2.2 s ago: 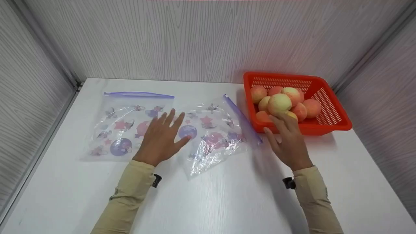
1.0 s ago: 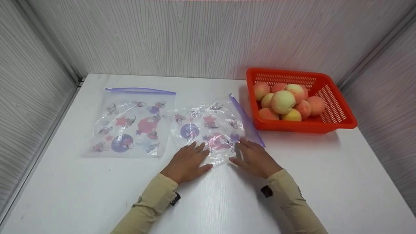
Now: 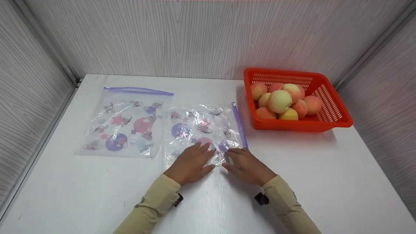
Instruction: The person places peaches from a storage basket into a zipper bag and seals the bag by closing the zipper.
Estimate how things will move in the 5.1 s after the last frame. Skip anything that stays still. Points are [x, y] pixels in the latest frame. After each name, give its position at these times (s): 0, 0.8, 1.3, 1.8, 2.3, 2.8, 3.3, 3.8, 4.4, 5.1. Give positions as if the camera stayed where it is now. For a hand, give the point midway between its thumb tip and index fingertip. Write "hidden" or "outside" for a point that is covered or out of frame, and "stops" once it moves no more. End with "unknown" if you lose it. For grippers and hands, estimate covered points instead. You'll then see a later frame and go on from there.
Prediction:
clear patterned zipper bag with purple seal: [203, 133] [196, 136] [196, 137] [196, 137] [195, 139] [195, 139] [191, 137] [190, 138] [188, 139] [186, 139]
right hand: [221, 156] [232, 135] [242, 130] [240, 131] [234, 129] [232, 127] [227, 123] [227, 119] [226, 121] [220, 124]

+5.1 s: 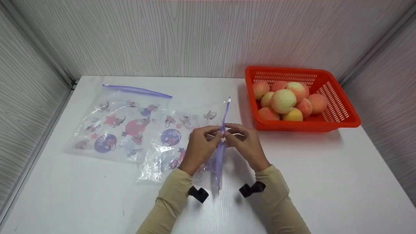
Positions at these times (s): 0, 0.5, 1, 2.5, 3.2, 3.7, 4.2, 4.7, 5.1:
clear patterned zipper bag with purple seal: [184, 143] [197, 144] [203, 138] [205, 139] [198, 140] stops
pale yellow and pink peach: [283, 101] [283, 101] [283, 101] [283, 101] [283, 101] [282, 101] [282, 101] [279, 90] [250, 100]
left hand: [220, 127] [207, 124] [183, 117] [201, 122] stops
right hand: [220, 126] [229, 126] [242, 126] [237, 124] [293, 84] [276, 93] [277, 96] [275, 86] [250, 95]

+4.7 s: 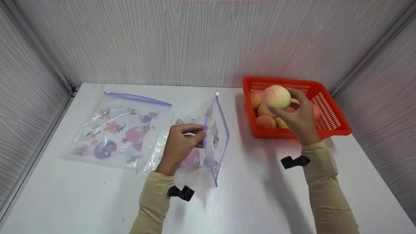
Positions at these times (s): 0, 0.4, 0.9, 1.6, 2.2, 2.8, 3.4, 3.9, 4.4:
pale yellow and pink peach: [276, 99] [250, 107] [221, 121] [224, 126] [197, 154] [193, 150] stops
right hand: [272, 95] [249, 103] [221, 117] [221, 123] [224, 120] [267, 90] [287, 87] [280, 98] [283, 101]

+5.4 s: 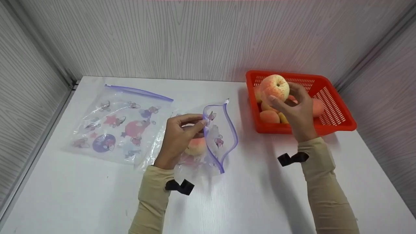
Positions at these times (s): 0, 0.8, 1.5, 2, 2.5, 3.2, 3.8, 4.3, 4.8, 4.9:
red and cream speckled peach: [274, 89] [239, 113] [229, 121] [215, 150] stops
yellow peach: [284, 118] [284, 118] [284, 118] [284, 118] [284, 118] [284, 118] [286, 115] [289, 114] [292, 105] [290, 103]
right hand: [274, 87] [239, 110] [232, 117] [247, 103] [280, 75] [284, 107] [279, 113] [287, 107] [292, 96] [290, 94]

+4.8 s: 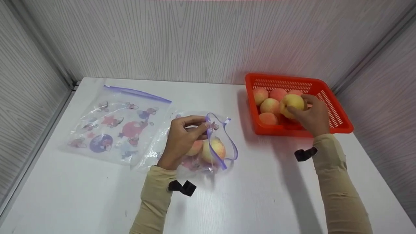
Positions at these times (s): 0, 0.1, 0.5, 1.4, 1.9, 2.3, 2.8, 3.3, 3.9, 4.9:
clear patterned zipper bag with purple seal: [200, 145] [201, 145] [200, 145] [201, 145] [200, 145] [200, 144] [200, 145] [200, 145] [203, 143] [208, 129]
pale yellow and pink peach: [194, 146] [194, 146] [194, 146] [194, 146] [193, 146] [193, 146] [193, 146] [193, 146] [192, 146] [189, 137]
red and cream speckled peach: [213, 151] [213, 151] [213, 151] [214, 151] [213, 151] [209, 154] [208, 153] [208, 153] [207, 153] [208, 129]
yellow peach: [292, 106] [290, 104] [273, 105] [243, 120] [230, 130] [219, 140] [219, 143] [220, 143] [219, 145] [207, 151]
left hand: [206, 120] [206, 120] [206, 120] [207, 119] [206, 119] [205, 119] [203, 118] [205, 118] [202, 117] [190, 98]
right hand: [290, 99] [288, 96] [276, 98] [246, 113] [235, 122] [231, 125] [235, 125] [232, 138] [231, 142] [243, 108]

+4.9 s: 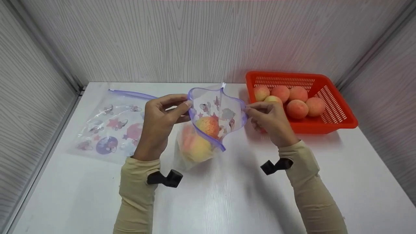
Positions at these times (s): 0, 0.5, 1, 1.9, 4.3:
clear patterned zipper bag with purple seal: [208, 129] [211, 129] [216, 137] [213, 135] [213, 140]
pale yellow and pink peach: [189, 136] [192, 139] [196, 141] [192, 139] [192, 146]
red and cream speckled peach: [207, 128] [212, 129] [220, 136] [214, 133] [213, 142]
yellow peach: [200, 150] [203, 152] [207, 158] [204, 156] [203, 164]
left hand: [188, 98] [189, 95] [199, 109] [197, 103] [198, 110]
right hand: [242, 106] [246, 101] [250, 112] [248, 107] unknown

